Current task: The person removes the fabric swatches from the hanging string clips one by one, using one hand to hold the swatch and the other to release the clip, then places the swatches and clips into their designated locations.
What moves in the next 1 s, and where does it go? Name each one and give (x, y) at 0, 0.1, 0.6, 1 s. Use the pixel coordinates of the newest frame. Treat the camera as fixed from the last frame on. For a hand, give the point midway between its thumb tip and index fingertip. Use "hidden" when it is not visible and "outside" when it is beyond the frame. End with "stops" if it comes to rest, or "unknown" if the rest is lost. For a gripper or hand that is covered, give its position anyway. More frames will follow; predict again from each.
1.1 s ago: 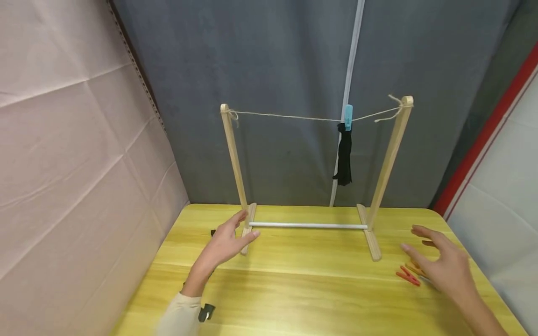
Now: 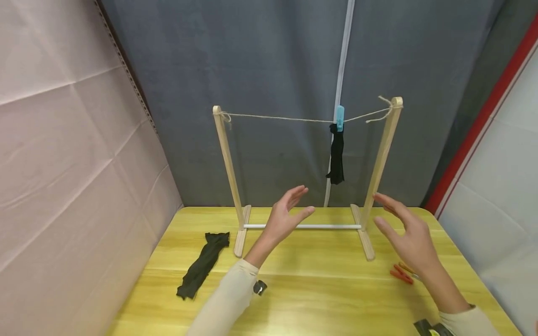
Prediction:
left hand: (309, 199) (313, 197) (329, 179) (337, 171)
right hand: (377, 208) (374, 205) (358, 178) (349, 149)

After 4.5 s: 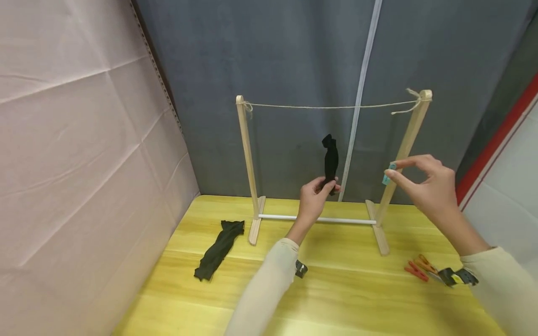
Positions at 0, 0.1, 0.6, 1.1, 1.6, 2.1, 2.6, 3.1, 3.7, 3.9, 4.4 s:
black fabric swatch: (331, 164) (330, 166) (315, 175) (299, 186) (279, 195) (256, 213) (236, 223) (223, 247) (226, 253) (225, 255) (227, 260)
light blue clothespin: (389, 174) (391, 183) (409, 233) (414, 254) (418, 258) (417, 253) (416, 252) (419, 254) stops
left hand: (338, 181) (335, 183) (320, 192) (303, 202) (283, 211) (256, 229) (233, 240) (220, 256) (213, 268) (210, 269) (207, 272)
right hand: (394, 169) (396, 181) (405, 229) (409, 246) (412, 253) (413, 258) stops

